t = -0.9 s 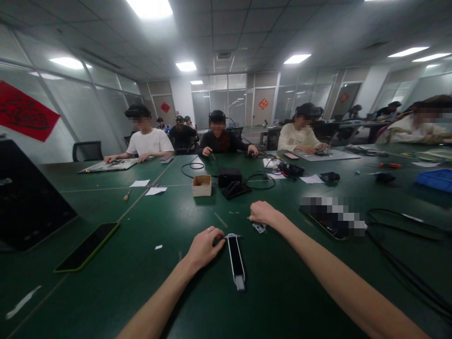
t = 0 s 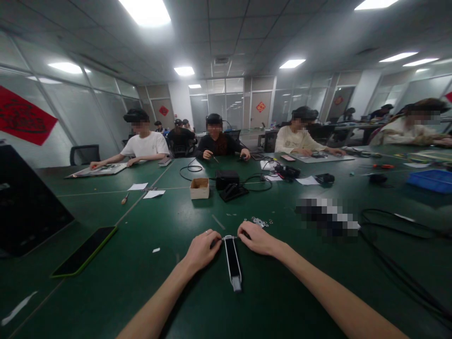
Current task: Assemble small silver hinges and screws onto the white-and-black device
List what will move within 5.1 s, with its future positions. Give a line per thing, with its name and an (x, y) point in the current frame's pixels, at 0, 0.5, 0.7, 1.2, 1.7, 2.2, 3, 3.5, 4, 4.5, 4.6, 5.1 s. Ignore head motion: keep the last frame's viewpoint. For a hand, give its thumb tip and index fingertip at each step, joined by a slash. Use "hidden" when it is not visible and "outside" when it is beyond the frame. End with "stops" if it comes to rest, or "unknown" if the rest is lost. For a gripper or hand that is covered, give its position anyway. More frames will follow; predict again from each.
bunch of silver hinge plates: (258, 222) (258, 222) (258, 222) (258, 222) (258, 222) (258, 222) (258, 222) (258, 222) (257, 225) (267, 210) (269, 210) (269, 207)
right hand: (240, 234)/(240, 237) (240, 235)/(237, 238) (241, 238)/(236, 238) (236, 238)/(232, 238) (277, 210)/(284, 200) (285, 209)/(298, 200) (269, 216)/(279, 204) (260, 220)/(263, 210) (257, 223)/(258, 225) (270, 209)/(270, 212) (271, 208)/(270, 213) (272, 206)/(273, 210)

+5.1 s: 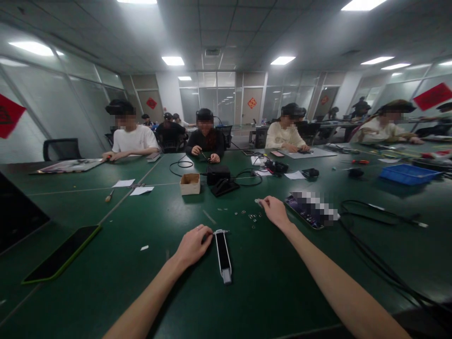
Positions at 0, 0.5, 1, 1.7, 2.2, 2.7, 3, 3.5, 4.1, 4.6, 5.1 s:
right hand: (261, 200)/(262, 205) (256, 203)/(260, 205) (262, 216)/(261, 217) (258, 220)/(257, 214) (233, 232)/(231, 232) (224, 238)/(228, 242) (222, 236)/(227, 236) (230, 234)/(228, 233) (230, 234)/(228, 234) (230, 235)/(228, 233) (252, 216)/(252, 217)

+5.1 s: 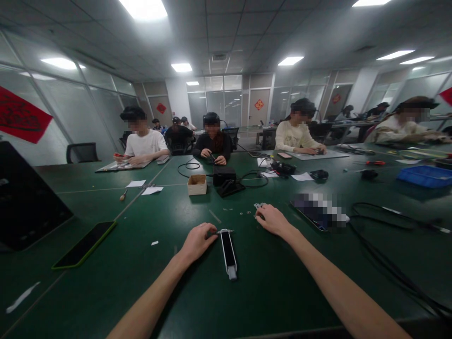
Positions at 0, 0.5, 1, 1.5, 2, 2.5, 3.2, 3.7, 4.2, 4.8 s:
left hand: (216, 236)/(217, 233) (216, 235)/(217, 231) (217, 235)/(219, 229) (217, 244)/(213, 227) (217, 250)/(214, 230) (218, 240)/(216, 234) (218, 236)/(219, 235) (217, 236)/(217, 235) (217, 233)/(218, 234) (217, 232)/(219, 234)
right hand: (257, 216)/(257, 217) (254, 219)/(255, 220) (256, 221)/(255, 221) (255, 226)/(255, 219) (256, 231)/(255, 223) (257, 224)/(259, 226) (256, 222)/(260, 223) (244, 226)/(245, 227) (234, 230)/(230, 230) (230, 233)/(229, 229)

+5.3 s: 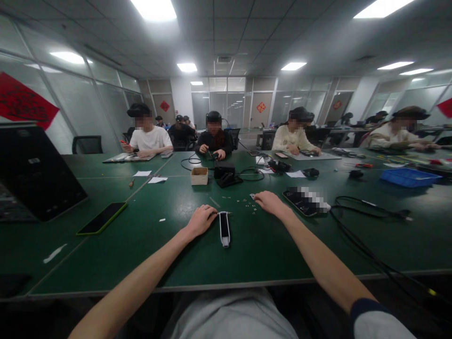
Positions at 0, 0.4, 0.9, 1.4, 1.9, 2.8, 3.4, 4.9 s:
right hand: (255, 202)/(253, 203) (255, 204)/(253, 206) (256, 208)/(258, 211) (234, 213)/(233, 214) (230, 214)/(230, 212) stops

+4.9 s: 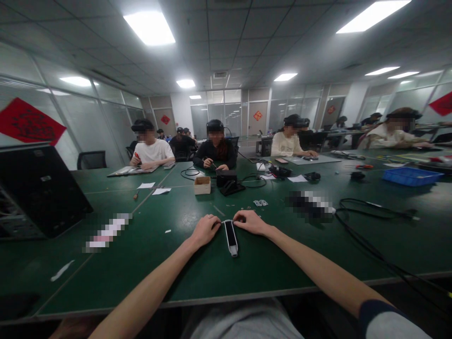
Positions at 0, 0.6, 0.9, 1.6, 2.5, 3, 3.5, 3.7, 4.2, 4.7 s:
right hand: (235, 223)/(234, 222) (244, 212)/(243, 211) (261, 217)/(260, 218) (252, 212)/(252, 213) (234, 212)/(233, 215) (227, 218)/(227, 221) (231, 217)/(230, 218) (237, 217)/(237, 218) (236, 221)/(236, 222) (236, 222)/(235, 222)

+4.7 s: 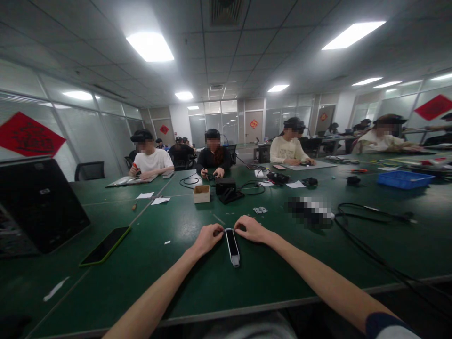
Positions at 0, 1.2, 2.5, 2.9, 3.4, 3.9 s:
left hand: (223, 233)/(225, 232) (219, 226)/(214, 241) (224, 232)/(224, 230) (225, 233)/(226, 231) (216, 234)/(219, 234) (218, 234)/(221, 234)
right hand: (236, 231)/(236, 231) (256, 217)/(255, 219) (226, 231)/(231, 222) (226, 232)/(230, 223) (240, 229)/(240, 229) (237, 230)/(237, 231)

